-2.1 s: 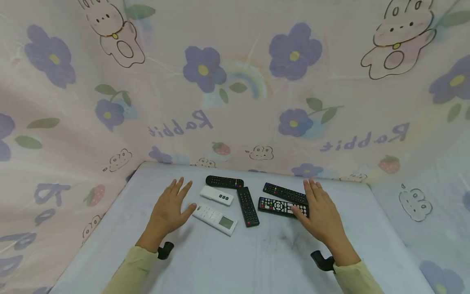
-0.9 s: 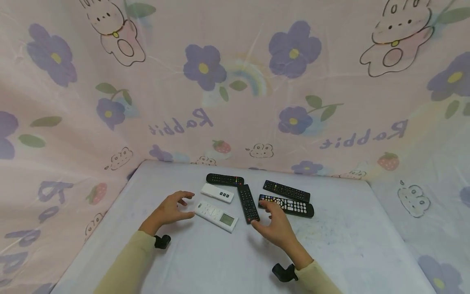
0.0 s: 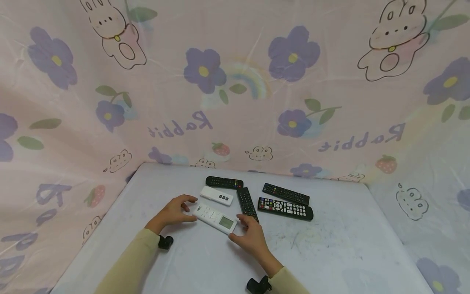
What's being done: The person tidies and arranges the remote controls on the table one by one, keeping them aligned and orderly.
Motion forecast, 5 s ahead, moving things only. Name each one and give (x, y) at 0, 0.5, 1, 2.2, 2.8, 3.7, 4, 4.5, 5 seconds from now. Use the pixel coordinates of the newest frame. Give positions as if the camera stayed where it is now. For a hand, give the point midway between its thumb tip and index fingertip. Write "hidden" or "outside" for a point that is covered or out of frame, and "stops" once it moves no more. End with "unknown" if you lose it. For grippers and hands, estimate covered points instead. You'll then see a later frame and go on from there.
white remote with display screen: (215, 219) (215, 219) (215, 219) (215, 219) (220, 219) (224, 217) (225, 215) (223, 217) (224, 219)
left hand: (198, 211) (199, 211) (200, 213) (200, 214) (204, 219) (204, 219) (206, 219) (205, 223) (209, 228)
right hand: (235, 227) (233, 229) (232, 229) (234, 228) (242, 225) (248, 219) (249, 217) (247, 218) (244, 214)

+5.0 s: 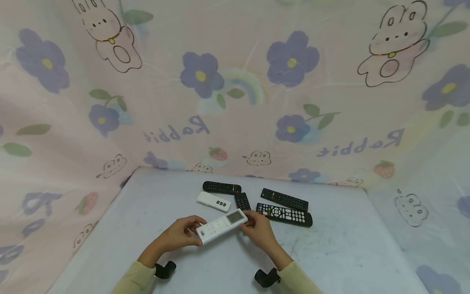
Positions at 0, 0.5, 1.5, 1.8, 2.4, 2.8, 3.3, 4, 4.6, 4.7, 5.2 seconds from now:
white remote with display screen: (222, 226) (218, 226) (210, 232) (200, 235) (194, 234) (195, 237) stops
left hand: (206, 235) (206, 238) (194, 248) (188, 249) (182, 249) (182, 251) (181, 252) (198, 207) (199, 196) stops
right hand: (243, 220) (240, 218) (220, 218) (210, 219) (201, 219) (200, 220) (202, 219) (223, 209) (226, 207) stops

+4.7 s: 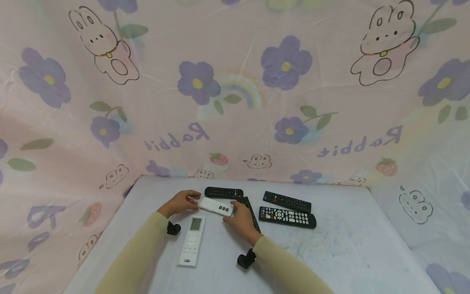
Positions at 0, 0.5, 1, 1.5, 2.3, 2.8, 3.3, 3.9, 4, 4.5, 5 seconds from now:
small white remote with three dark buttons: (217, 207) (216, 206) (216, 207) (216, 209) (216, 207) (217, 212) (216, 221) (210, 232) (209, 234) (207, 237) (207, 238)
left hand: (201, 202) (203, 203) (204, 205) (203, 206) (203, 213) (204, 221) (209, 235) (205, 247) (204, 248) (205, 253) (204, 254)
right hand: (228, 212) (230, 213) (230, 213) (230, 217) (234, 209) (234, 209) (231, 212) (220, 218) (219, 219) (216, 223) (214, 224)

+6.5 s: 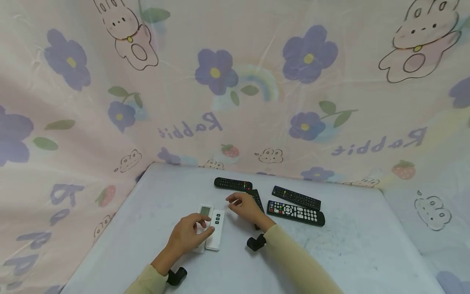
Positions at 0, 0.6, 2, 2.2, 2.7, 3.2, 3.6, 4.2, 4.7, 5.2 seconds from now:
left hand: (214, 226) (213, 209) (216, 181) (217, 180) (219, 181) (221, 183) (221, 183) (221, 182) (220, 178) (218, 183)
right hand: (229, 204) (237, 192) (245, 182) (245, 183) stops

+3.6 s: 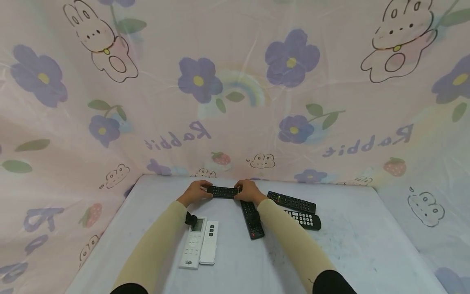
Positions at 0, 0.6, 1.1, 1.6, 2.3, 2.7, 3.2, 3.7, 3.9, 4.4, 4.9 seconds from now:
black remote with rounded ends: (224, 192) (224, 191) (223, 187) (223, 192) (226, 203) (227, 209) (227, 213) (227, 216) (227, 220) (225, 230) (222, 239)
left hand: (214, 192) (214, 190) (211, 186) (210, 192) (210, 206) (210, 214) (211, 221) (212, 227) (214, 233) (216, 246) (217, 255)
right hand: (236, 194) (235, 193) (234, 190) (234, 193) (238, 203) (241, 206) (243, 209) (244, 206) (243, 208) (237, 215) (233, 221)

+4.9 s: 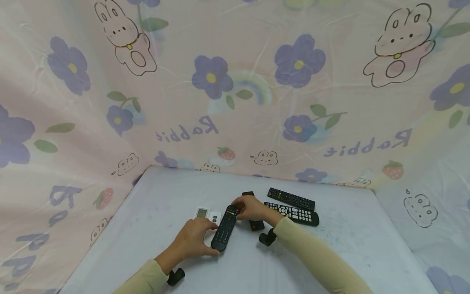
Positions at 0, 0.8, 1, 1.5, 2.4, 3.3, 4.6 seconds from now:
left hand: (220, 243) (224, 245) (225, 245) (225, 246) (238, 206) (249, 198) (250, 201)
right hand: (236, 213) (232, 215) (232, 215) (232, 216) (248, 210) (261, 227) (259, 227)

